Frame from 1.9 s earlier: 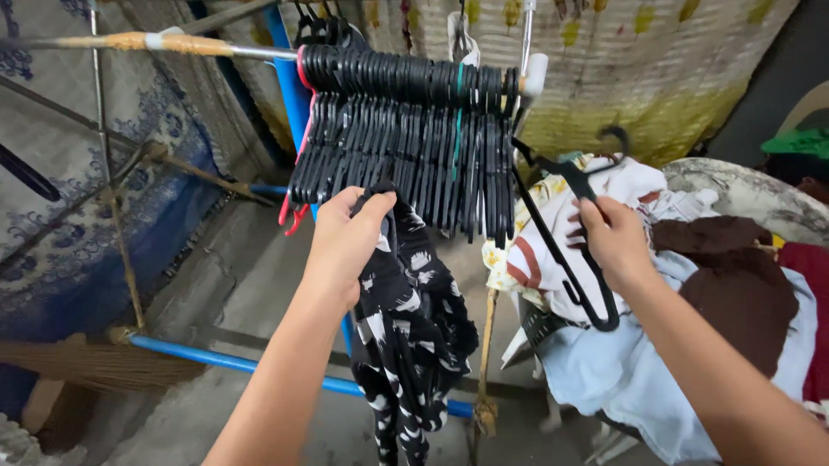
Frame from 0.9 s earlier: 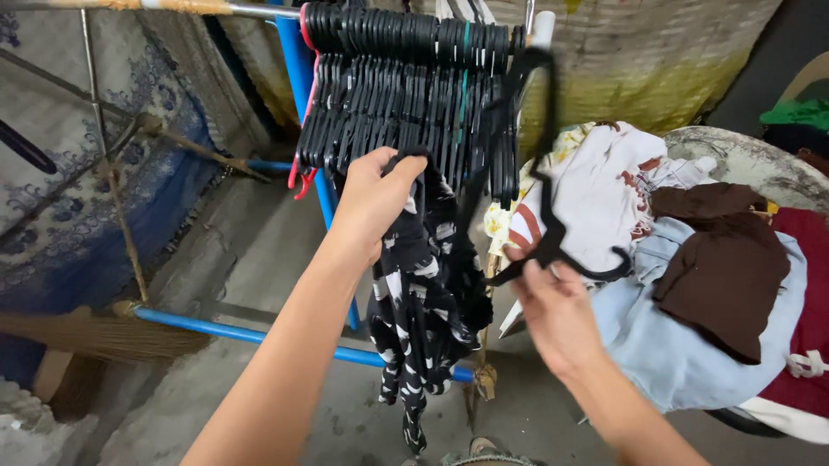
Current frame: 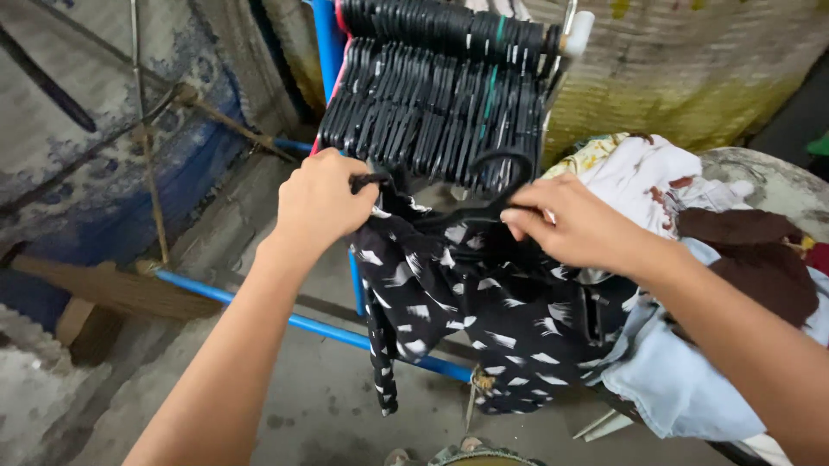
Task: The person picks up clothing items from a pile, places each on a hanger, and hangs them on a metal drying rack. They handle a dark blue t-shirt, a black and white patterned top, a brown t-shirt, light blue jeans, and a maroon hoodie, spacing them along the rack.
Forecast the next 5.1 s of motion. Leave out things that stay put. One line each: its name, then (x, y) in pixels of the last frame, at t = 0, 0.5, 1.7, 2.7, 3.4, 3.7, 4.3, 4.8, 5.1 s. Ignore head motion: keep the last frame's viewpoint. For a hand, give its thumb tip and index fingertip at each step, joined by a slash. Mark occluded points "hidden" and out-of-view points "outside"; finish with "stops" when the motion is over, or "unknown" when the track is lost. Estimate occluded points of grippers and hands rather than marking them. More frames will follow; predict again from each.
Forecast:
black and white patterned pants: (479, 298) (471, 291) (266, 268) (165, 204) (209, 153) (237, 144) (247, 124) (271, 119) (302, 128)
black plastic hanger: (482, 217) (462, 176) (221, 146) (144, 105) (196, 84) (242, 79) (276, 71) (307, 65) (338, 62)
left hand: (372, 187)/(373, 183) (378, 213)/(355, 174) (108, 216)/(124, 233) (54, 166)/(63, 179) (144, 98)/(156, 102) (207, 82)/(217, 78) (261, 76)/(273, 77) (299, 75)/(310, 81) (323, 77)/(333, 79)
right hand: (506, 216)/(514, 237) (492, 165)/(493, 185) (356, 152)/(383, 152) (312, 87)/(310, 101) (229, 92)/(225, 102) (251, 93)/(251, 94) (272, 106)/(276, 109) (286, 92)/(307, 100) (324, 91)/(336, 95)

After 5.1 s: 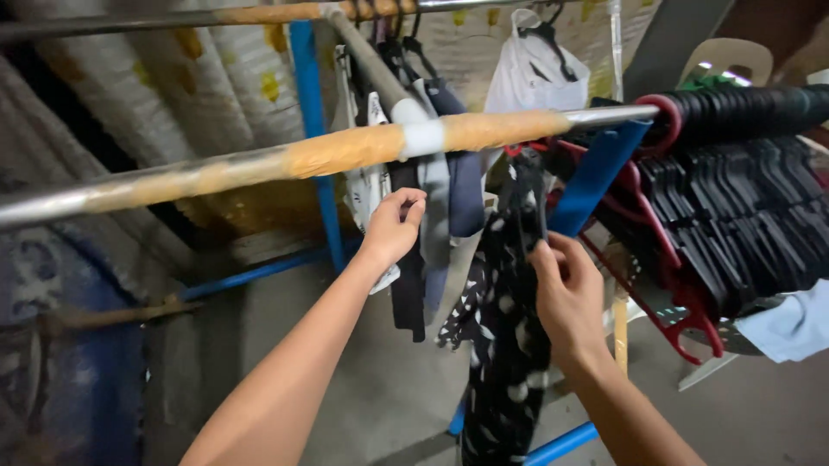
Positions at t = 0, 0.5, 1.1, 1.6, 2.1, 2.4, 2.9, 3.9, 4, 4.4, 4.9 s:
black and white patterned pants: (508, 311) (500, 276) (494, 237) (485, 225) (476, 184) (475, 180) (472, 177) (478, 239) (476, 237) (474, 218) (477, 214)
black plastic hanger: (531, 188) (523, 112) (531, 74) (504, 67) (458, 59) (451, 57) (444, 68) (442, 75) (441, 69) stops
left hand: (419, 203)/(425, 199) (437, 184)/(438, 178) (497, 189)/(494, 189) (469, 215)/(460, 217) (440, 272)/(425, 271) (432, 254)/(430, 249) (359, 242)/(363, 242) (338, 233)/(346, 243) (337, 240)/(341, 244) (359, 236)/(349, 236) (388, 241)/(370, 225)
right hand: (541, 243)/(538, 236) (530, 147)/(528, 148) (522, 129)/(523, 127) (492, 118)/(502, 106) (464, 92)/(464, 83) (463, 96)/(460, 85) (454, 105)/(454, 97) (483, 139)/(494, 137) (484, 141)/(507, 130) (469, 174)/(503, 135) (452, 224)/(481, 183)

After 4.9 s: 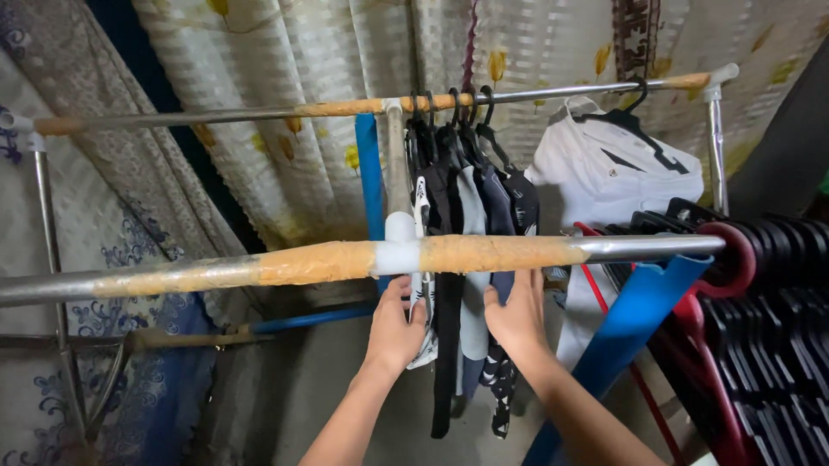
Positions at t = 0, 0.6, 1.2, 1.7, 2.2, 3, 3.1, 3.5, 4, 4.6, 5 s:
left hand: (421, 301)/(407, 282) (439, 299)/(423, 274) (451, 316)/(429, 284) (469, 379)/(453, 330) outside/(545, 426) outside outside outside outside outside outside
right hand: (490, 288)/(524, 248) (506, 305)/(529, 271) (503, 319)/(519, 276) (525, 381)/(537, 328) outside/(669, 446) outside outside outside outside outside outside

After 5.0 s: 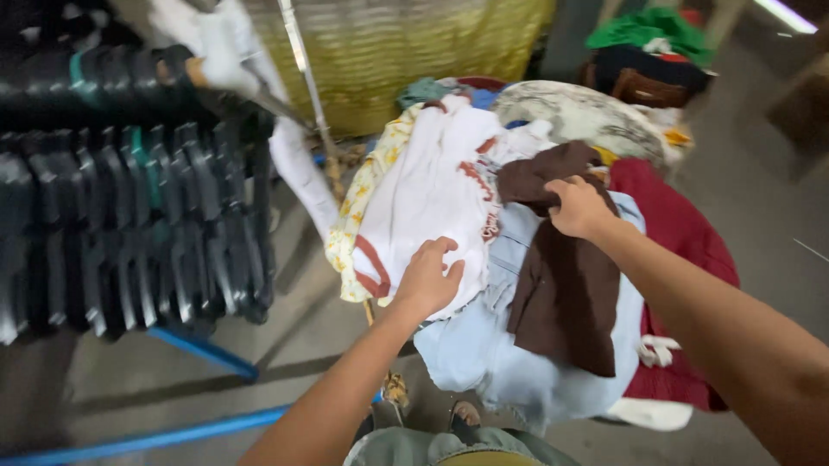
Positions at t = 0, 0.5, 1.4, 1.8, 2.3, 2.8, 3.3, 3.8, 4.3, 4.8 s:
brown t-shirt: (566, 259) (573, 258) (467, 345) outside outside outside outside outside outside outside
left hand: (459, 264)/(453, 249) (434, 278)/(425, 266) (356, 313)/(378, 293) outside/(227, 438) outside outside outside outside outside outside
right hand: (549, 209)/(544, 190) (555, 201)/(550, 193) (453, 274)/(457, 272) (234, 452)/(236, 456) outside outside outside (191, 451)/(163, 439) outside/(230, 463) (275, 262)/(292, 255)

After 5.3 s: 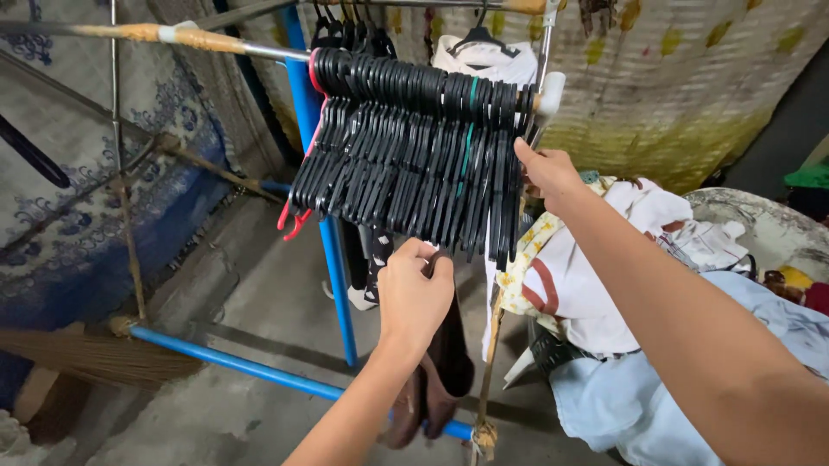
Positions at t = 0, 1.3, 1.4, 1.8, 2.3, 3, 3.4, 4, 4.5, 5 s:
brown t-shirt: (434, 362) (421, 384) (422, 382) (440, 383) (460, 377) (487, 356) (490, 388) (439, 350) (433, 337) (448, 335)
black plastic hanger: (518, 155) (569, 227) (589, 256) (621, 301) (552, 318) (517, 288) (466, 282) (448, 245) (437, 233) (445, 202)
left hand: (435, 264)/(439, 269) (424, 285)/(419, 288) (421, 288)/(417, 290) (447, 281)/(443, 282) (467, 232)/(466, 235) (370, 243)/(378, 238) (405, 271)/(409, 273) (358, 261)/(371, 261) (343, 260)/(350, 262) (312, 241)/(327, 233)
right hand: (517, 144)/(531, 161) (577, 226)/(578, 228) (598, 259)/(599, 255) (624, 324)/(618, 317) (551, 347)/(547, 346) (551, 305)/(541, 316) (483, 291)/(496, 303) (484, 243)/(469, 234) (554, 227)/(559, 247) (567, 243)/(582, 263)

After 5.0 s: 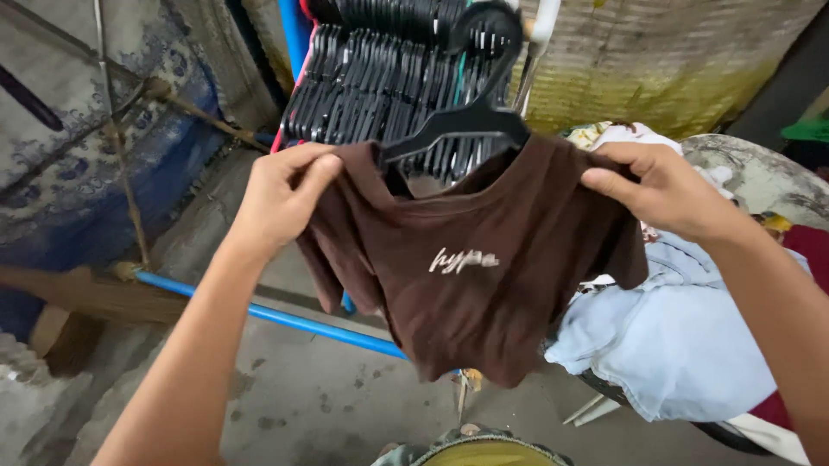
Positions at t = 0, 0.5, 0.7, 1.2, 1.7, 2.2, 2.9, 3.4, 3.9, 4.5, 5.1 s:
brown t-shirt: (466, 259) (477, 267) (474, 264) (461, 270) (389, 282) (250, 273) (193, 237) (203, 190) (223, 154) (261, 122) (298, 90)
black plastic hanger: (469, 129) (461, 155) (458, 141) (451, 149) (368, 176) (244, 164) (174, 143) (194, 126) (223, 92) (277, 56) outside
left hand: (339, 164)/(352, 159) (343, 199)/(346, 212) (336, 195)/(344, 206) (332, 211)/(341, 220) (247, 237)/(260, 241) (118, 224)/(137, 222) (57, 182)/(83, 185) (137, 136)/(149, 137) (184, 93)/(191, 90) (193, 65)/(202, 64) (180, 49)/(192, 49)
right hand: (585, 173)/(598, 194) (614, 159)/(604, 161) (625, 149)/(601, 139) (571, 158)/(563, 175) (482, 157)/(486, 154) (363, 147)/(358, 150) (285, 165)/(282, 160) (244, 160)/(241, 167) (247, 133)/(247, 140) (284, 88)/(287, 89) (314, 36)/(321, 39)

